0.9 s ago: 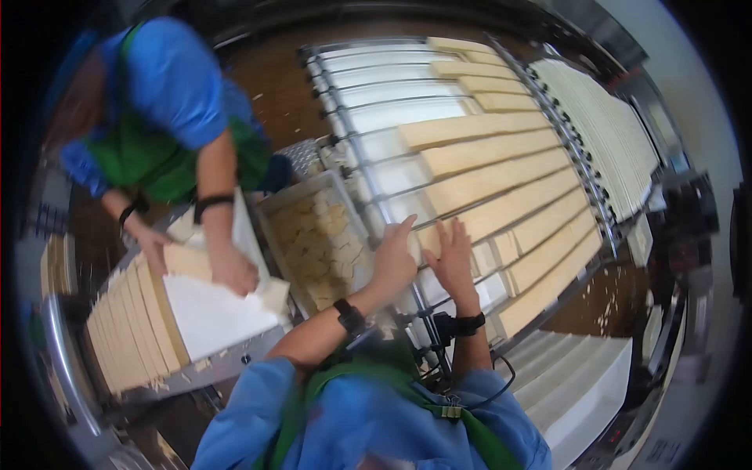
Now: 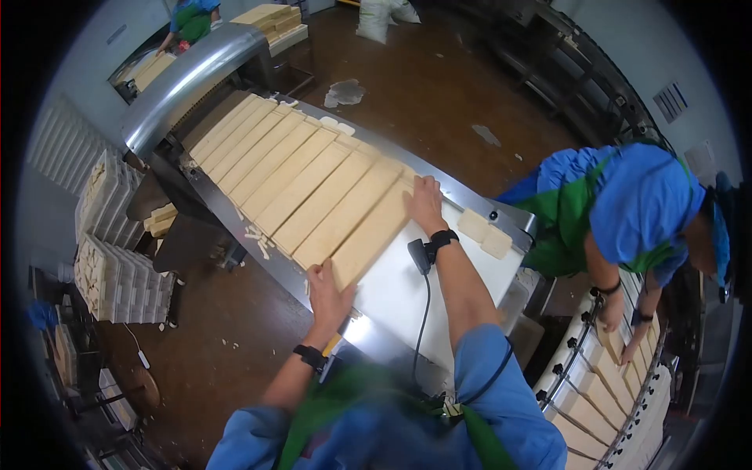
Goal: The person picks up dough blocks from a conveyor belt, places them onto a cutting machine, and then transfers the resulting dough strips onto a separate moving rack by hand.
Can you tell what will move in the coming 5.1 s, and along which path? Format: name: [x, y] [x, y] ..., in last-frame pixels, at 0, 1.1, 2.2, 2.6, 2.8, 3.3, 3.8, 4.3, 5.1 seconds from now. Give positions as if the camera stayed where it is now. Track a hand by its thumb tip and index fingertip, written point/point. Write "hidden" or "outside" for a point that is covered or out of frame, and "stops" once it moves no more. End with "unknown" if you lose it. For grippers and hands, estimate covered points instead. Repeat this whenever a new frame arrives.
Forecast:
long pale dough block: [374, 233] [493, 353] [542, 453] [543, 454] [546, 454] [554, 462] [553, 458] [549, 458] [556, 465]
small stack of dough slices: hidden hidden hidden hidden hidden hidden [528, 442] [530, 461] outside
left hand: [352, 286]/[328, 260] [422, 339]/[439, 309] [521, 460]/[547, 438] [522, 460]/[548, 438] [526, 462]/[549, 441] [537, 443]/[554, 439] [526, 431]/[549, 428] [475, 386]/[496, 369] [475, 408]/[495, 396]
right hand: [406, 193]/[415, 179] [511, 347]/[522, 352] [554, 440]/[555, 449] [556, 440]/[557, 452] [558, 445]/[559, 455] [525, 444]/[542, 442] [526, 445]/[548, 445] [525, 442]/[543, 448] outside

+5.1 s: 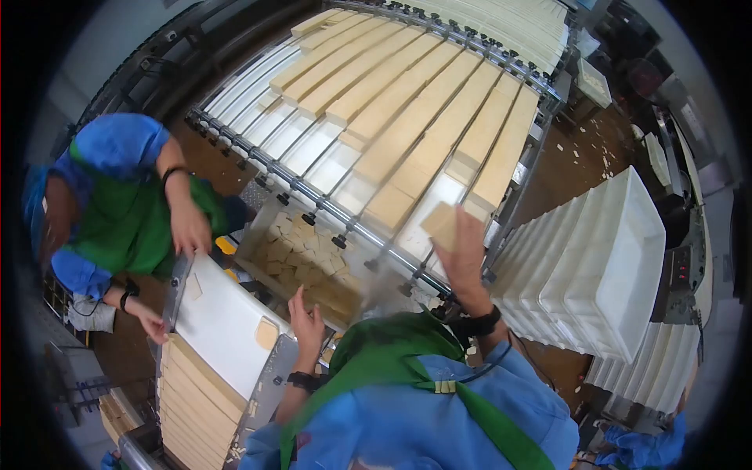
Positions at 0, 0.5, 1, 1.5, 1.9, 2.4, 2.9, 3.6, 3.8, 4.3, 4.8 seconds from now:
long pale dough block: [403, 190] [407, 192] [408, 186] [406, 184] [408, 178] [409, 171] stops
small stack of dough slices: [442, 223] [458, 234] [466, 220] [472, 205] [475, 197] hidden hidden hidden hidden hidden hidden
long pale dough block: hidden hidden hidden [205, 377] [205, 377] [205, 377] [201, 375] [227, 334] [237, 331] [402, 238] [425, 228]
left hand: [318, 308]/[302, 287] [389, 232]/[364, 213] [394, 227]/[367, 208] [399, 226]/[371, 208] [405, 218]/[376, 197] [231, 365]/[218, 364] [227, 404]/[215, 417] [239, 376]/[214, 375] [243, 367]/[216, 362] [368, 308]/[342, 268] [405, 277]/[386, 245]
right hand: [436, 240]/[457, 206] [452, 251]/[468, 229] [463, 237]/[477, 214] [462, 223]/[483, 190] [466, 214]/[488, 182] [230, 305]/[212, 285] [172, 355]/[164, 343] [201, 304]/[208, 289] [224, 293]/[229, 272] [447, 167]/[449, 166] [440, 168]/[456, 164]

